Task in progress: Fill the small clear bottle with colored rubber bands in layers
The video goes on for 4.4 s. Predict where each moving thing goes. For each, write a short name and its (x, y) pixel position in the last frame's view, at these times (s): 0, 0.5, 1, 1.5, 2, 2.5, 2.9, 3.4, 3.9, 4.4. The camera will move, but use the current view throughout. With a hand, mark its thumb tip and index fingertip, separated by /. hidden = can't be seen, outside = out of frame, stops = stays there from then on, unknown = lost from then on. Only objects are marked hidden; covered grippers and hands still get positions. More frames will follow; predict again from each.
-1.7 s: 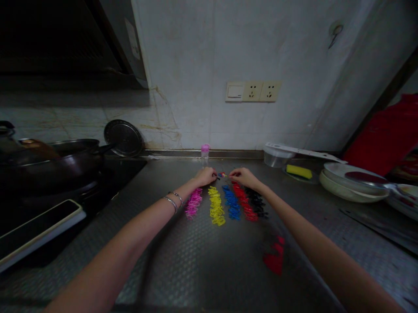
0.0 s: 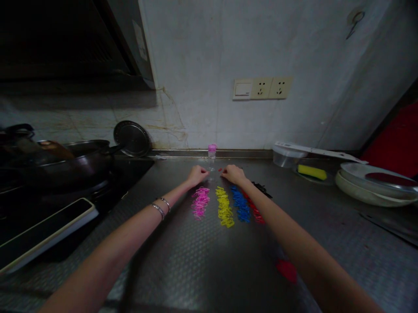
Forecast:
left hand: (209, 172)/(207, 177) (209, 173)/(207, 179) (222, 177)/(225, 177) (225, 175)/(228, 174) (224, 173)/(224, 175) (229, 184)/(231, 187) (221, 176)/(221, 181) (197, 169)/(199, 173) (204, 173)/(205, 175) (221, 173)/(223, 174)
right hand: (222, 175)/(224, 175) (232, 166)/(231, 167) (261, 178)/(260, 179) (263, 179)/(261, 180) (257, 177)/(254, 177) (235, 177)/(233, 177) (233, 176)/(233, 176) (225, 174)/(224, 174) (213, 182)/(210, 183) (235, 174)/(231, 173)

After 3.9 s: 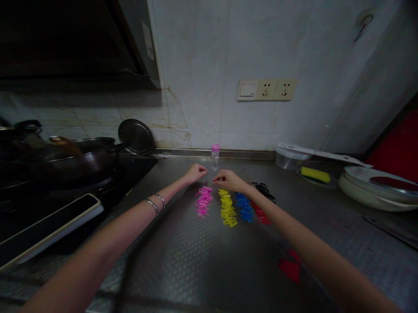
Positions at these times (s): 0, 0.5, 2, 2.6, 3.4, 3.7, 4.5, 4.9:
yellow rubber band: hidden (234, 173) (227, 181) (221, 185) hidden hidden hidden hidden
red rubber band: hidden hidden (223, 169) (223, 169) hidden hidden hidden (232, 170)
left hand: (207, 172)/(208, 174) (224, 173)/(226, 174) (218, 174)/(219, 176) (219, 174)/(219, 177) (229, 173)/(228, 174) (232, 173)/(232, 174) (224, 171)/(224, 176) (221, 172)/(222, 175)
right hand: (217, 182)/(214, 182) (238, 175)/(234, 173) (232, 181)/(225, 178) (226, 186)/(219, 184) (247, 173)/(243, 173) (247, 171)/(243, 171) (234, 173)/(229, 172) (235, 172)/(232, 172)

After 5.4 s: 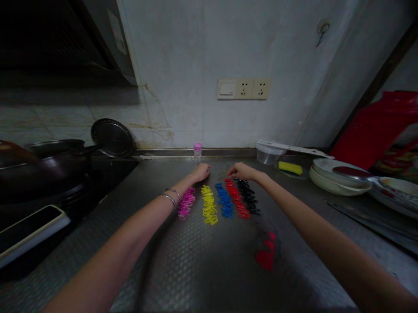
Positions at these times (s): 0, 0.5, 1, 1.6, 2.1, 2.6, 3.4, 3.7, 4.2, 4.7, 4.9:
small clear bottle: (198, 155) (198, 155) (198, 155) (198, 155) (198, 157) (197, 159) (193, 163) stops
pink bottle cap: (198, 146) (198, 146) (198, 146) (198, 147) (197, 146) (196, 149) (207, 175) stops
left hand: (208, 172)/(211, 171) (207, 169)/(208, 170) (217, 171)/(219, 172) (203, 159)/(202, 158) (201, 160)/(196, 151) (201, 162)/(200, 157) (197, 170)/(196, 164) (198, 170)/(196, 164) (179, 170)/(177, 163) (165, 182)/(167, 178) (163, 183)/(166, 178)
right hand: (232, 177)/(228, 177) (237, 179)/(233, 179) (240, 172)/(236, 173) (232, 162)/(229, 160) (192, 150)/(198, 144) (192, 153)/(196, 150) (205, 182)/(206, 175) (204, 183)/(204, 175) (198, 190)/(197, 185) (179, 220)/(185, 209) (181, 214)/(186, 209)

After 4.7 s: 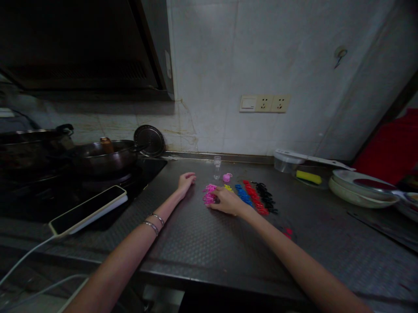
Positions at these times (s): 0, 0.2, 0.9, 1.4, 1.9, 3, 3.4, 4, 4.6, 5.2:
bunch of pink rubber bands: (210, 197) (211, 196) (210, 192) (209, 189) (211, 182) (213, 157) (213, 158) (214, 160) (214, 177) (213, 177)
left hand: (195, 177)/(196, 175) (193, 178)/(195, 174) (194, 179)/(196, 175) (219, 171)/(212, 159) (217, 172)/(216, 167) stops
right hand: (209, 206)/(213, 199) (211, 202)/(213, 199) (210, 195)/(210, 196) (211, 195)/(210, 194) (212, 183)/(212, 184) (213, 158)/(214, 158) (215, 159)/(213, 157) (215, 159)/(213, 157) (218, 153)/(219, 156) (221, 179)/(220, 178)

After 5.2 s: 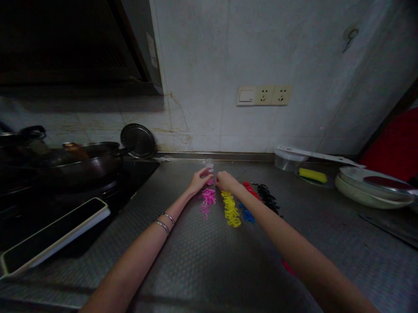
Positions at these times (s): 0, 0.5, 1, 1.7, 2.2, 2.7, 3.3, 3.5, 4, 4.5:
bunch of pink rubber bands: hidden hidden hidden (207, 207) (209, 202) (211, 197) (211, 196) (211, 196) (211, 180) (208, 157)
right hand: (218, 182)/(217, 182) (220, 176)/(220, 177) (212, 159)/(212, 160) (206, 221)/(208, 211) (209, 207)/(211, 200) (210, 199)/(212, 197) (212, 197)/(212, 198) (212, 198)/(212, 200) (215, 180)/(212, 181) (212, 158)/(211, 159)

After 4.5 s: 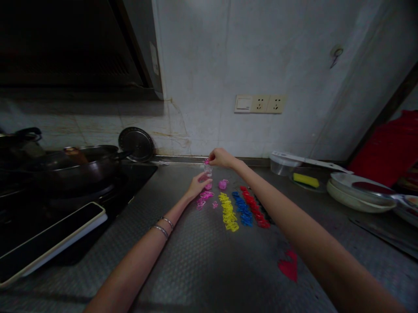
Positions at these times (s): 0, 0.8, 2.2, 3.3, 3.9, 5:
bunch of pink rubber bands: (205, 197) (205, 197) (206, 196) (205, 199) (204, 199) (208, 163)
right hand: (211, 163)/(210, 164) (208, 164)/(208, 164) (207, 204)/(208, 195) (207, 199)/(205, 199) (206, 199)/(206, 200) (211, 164)/(209, 163)

